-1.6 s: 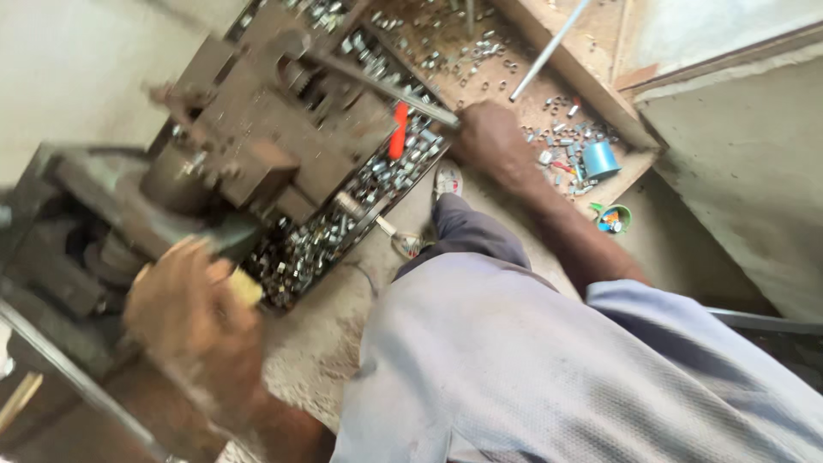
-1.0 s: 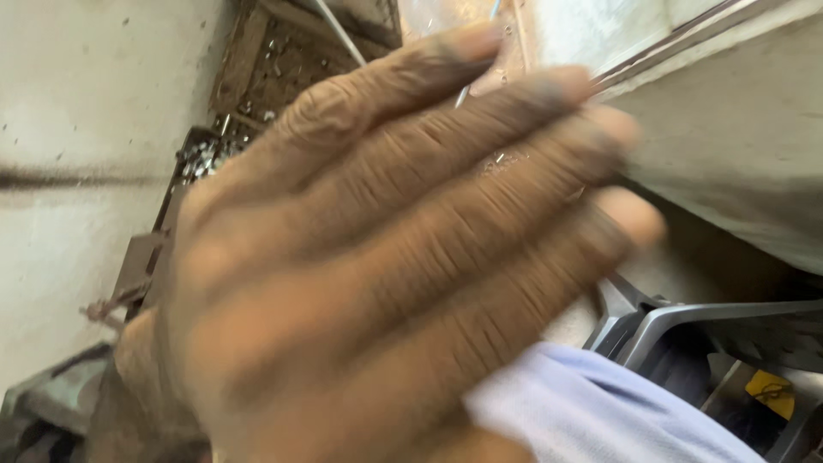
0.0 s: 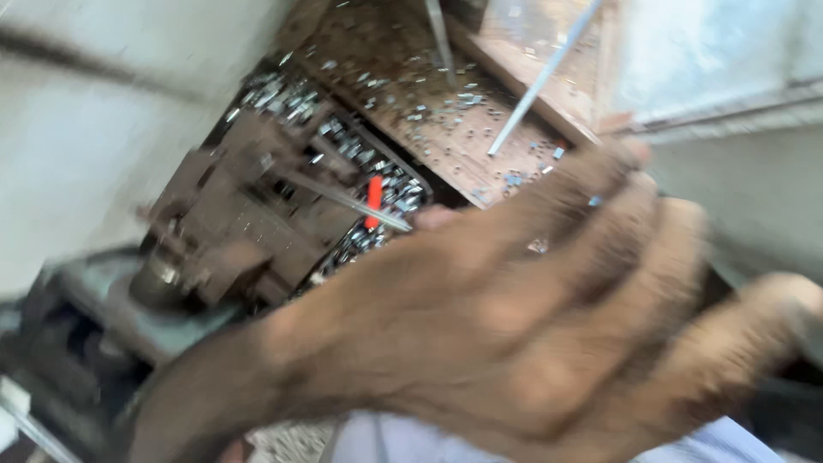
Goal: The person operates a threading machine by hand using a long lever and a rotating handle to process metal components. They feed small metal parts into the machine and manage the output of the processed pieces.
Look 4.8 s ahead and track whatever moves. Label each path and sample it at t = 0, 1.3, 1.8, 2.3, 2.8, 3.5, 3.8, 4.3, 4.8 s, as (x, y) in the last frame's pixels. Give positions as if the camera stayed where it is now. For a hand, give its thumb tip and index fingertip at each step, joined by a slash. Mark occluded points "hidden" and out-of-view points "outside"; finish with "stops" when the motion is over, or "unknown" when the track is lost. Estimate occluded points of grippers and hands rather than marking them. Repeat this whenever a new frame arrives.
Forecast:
long shiny steel lever with knob: (113, 460) (113, 460) (113, 460) outside outside outside outside outside (179, 461)
dark steel lever with round hub: (363, 208) (440, 152) (382, 229) (331, 253) stops
metal handwheel with crank handle: (381, 283) (381, 283) (381, 283) (381, 283) (381, 283) (381, 283) (381, 283) (381, 283) (381, 256)
right hand: (418, 218)/(443, 219) (472, 161)/(491, 154) (438, 211)/(445, 199) (296, 222)/(308, 195) (279, 183)/(327, 180) (310, 181)/(312, 178) (403, 241)/(407, 242) (427, 250)/(431, 246) (402, 264)/(399, 259)

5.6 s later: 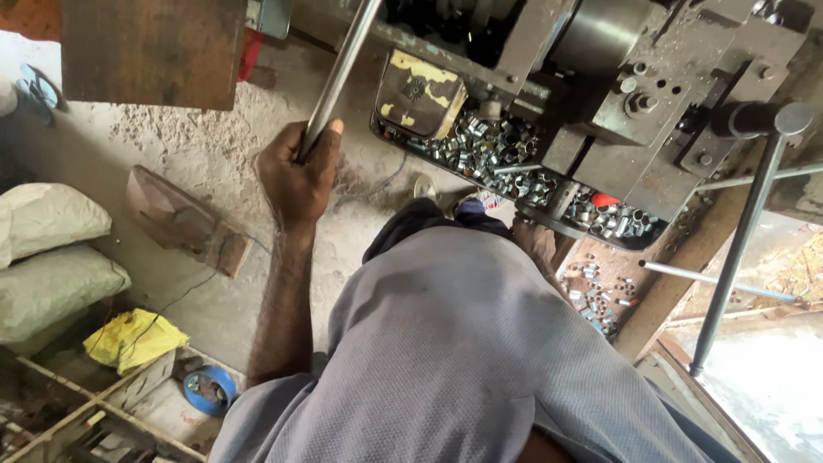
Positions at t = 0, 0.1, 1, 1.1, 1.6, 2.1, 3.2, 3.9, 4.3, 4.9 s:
long shiny steel lever with knob: (350, 51) (351, 52) (381, 30) (382, 20) outside (351, 3) outside outside stops
metal handwheel with crank handle: (552, 221) (551, 223) (556, 232) (565, 232) (552, 238) (548, 236) (540, 240) (539, 243) (558, 226) (559, 225)
left hand: (336, 126)/(329, 146) (336, 124)/(327, 144) (342, 126)/(332, 114) (340, 125)/(327, 111) (291, 125)/(296, 119) (203, 118)/(238, 122) (147, 86)/(184, 97) (97, 54)/(133, 80) (100, 52)/(134, 74) (106, 59)/(139, 71)
right hand: (513, 223)/(513, 216) (512, 224)/(512, 216) (526, 228)/(529, 223) (532, 231)/(537, 226) (508, 237)/(517, 229) (503, 226)/(513, 221) (494, 239)/(501, 240) (490, 249)/(494, 252) (503, 268)/(502, 265) (545, 282)/(530, 289)

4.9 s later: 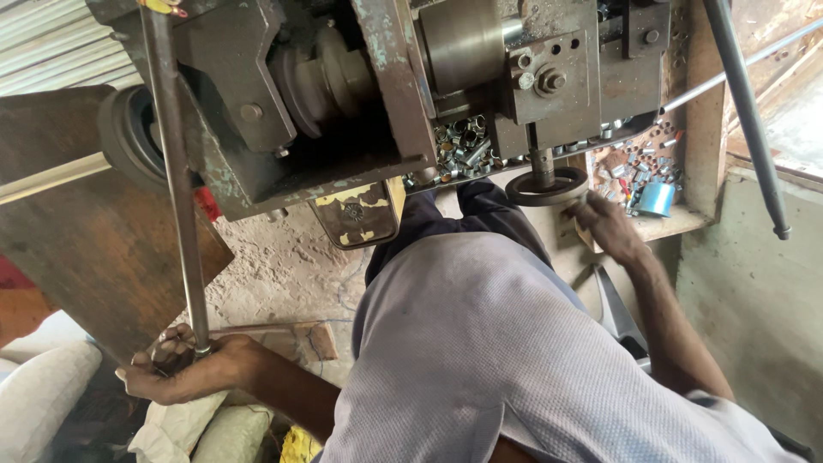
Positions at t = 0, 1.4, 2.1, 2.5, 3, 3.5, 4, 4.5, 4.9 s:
long shiny steel lever with knob: (176, 167) (172, 173) (171, 175) (179, 178) (177, 180) (175, 180) (169, 184) (168, 188) (164, 190)
left hand: (124, 374)/(149, 356) (119, 381)/(148, 355) (120, 379)/(139, 353) (124, 379)/(146, 357) (121, 383)/(146, 360) (108, 382)/(132, 358) (111, 385)/(127, 360) (110, 387)/(130, 360) (104, 386)/(133, 362)
right hand: (574, 204)/(565, 214) (623, 172)/(581, 203) (617, 170)/(563, 178) (528, 204)/(527, 218) (513, 212)/(511, 219) (509, 210)/(509, 206) (541, 206)/(531, 215) (610, 171)/(561, 180) (604, 168)/(554, 178)

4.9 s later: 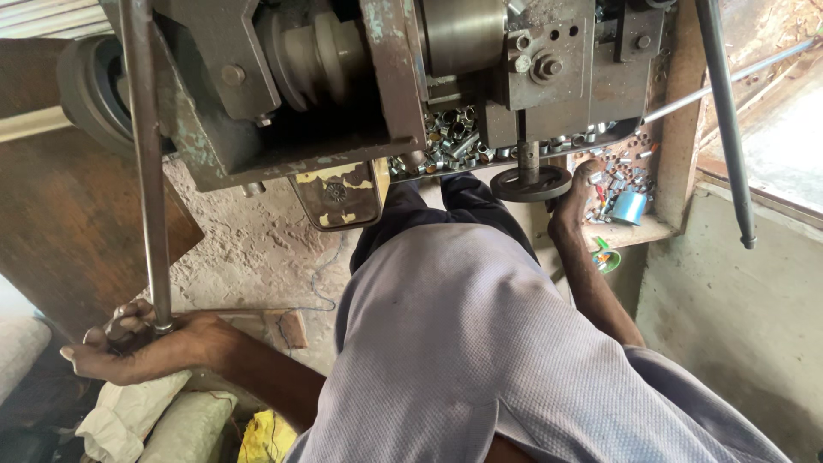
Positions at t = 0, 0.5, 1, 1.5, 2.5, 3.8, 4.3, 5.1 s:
left hand: (70, 357)/(103, 333) (74, 346)/(108, 325) (110, 351)/(112, 326) (64, 346)/(98, 325) (75, 350)/(108, 326) (83, 344)/(109, 328) (79, 345)/(108, 325) (82, 351)/(110, 326)
right hand: (599, 167)/(548, 174) (540, 184)/(529, 190) (530, 183)/(524, 185) (530, 192)/(526, 178) (603, 163)/(553, 173) (557, 201)/(537, 209) (601, 168)/(556, 174) (538, 189)/(521, 205)

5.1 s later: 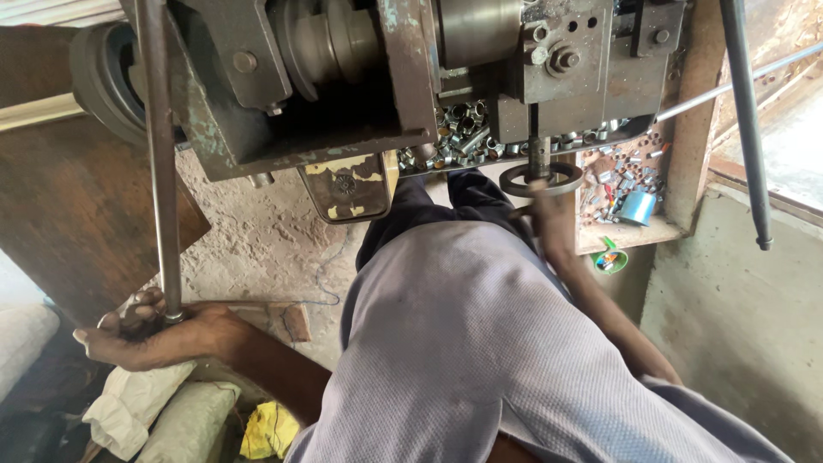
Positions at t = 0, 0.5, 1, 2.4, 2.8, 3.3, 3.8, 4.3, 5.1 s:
left hand: (83, 346)/(112, 321) (94, 347)/(124, 326) (73, 342)/(104, 320) (92, 336)/(111, 318) stops
right hand: (542, 187)/(525, 203) (522, 212)/(515, 225) (517, 207)/(517, 218) (549, 184)/(532, 208) (556, 210)/(539, 217) (507, 196)/(511, 203) (529, 200)/(522, 202) (613, 162)/(563, 170) (538, 184)/(531, 189)

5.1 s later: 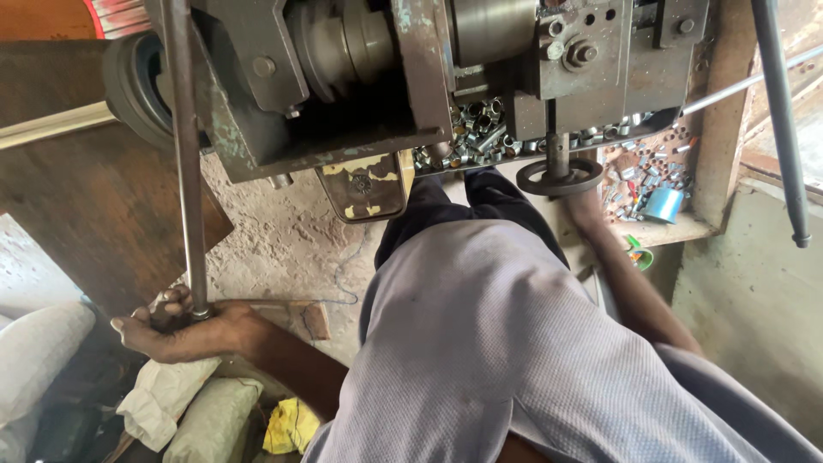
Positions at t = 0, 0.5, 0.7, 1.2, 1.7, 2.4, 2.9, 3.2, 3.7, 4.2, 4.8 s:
left hand: (120, 324)/(137, 313) (152, 331)/(154, 315) (122, 327)/(141, 318) (119, 329)/(142, 320) (123, 328)/(150, 320) (120, 325)/(144, 317) (138, 331)/(156, 318) (120, 328)/(129, 314) (122, 332)/(141, 318) (126, 326)/(120, 306) (122, 325)/(136, 316)
right hand: (555, 178)/(548, 183) (544, 175)/(538, 172) (527, 196)/(525, 204) (566, 189)/(548, 196) (637, 157)/(583, 163) (556, 182)/(550, 190) (548, 167)/(538, 173) (556, 201)/(545, 215) (604, 170)/(572, 178) (632, 156)/(578, 164) (567, 168)/(555, 185)

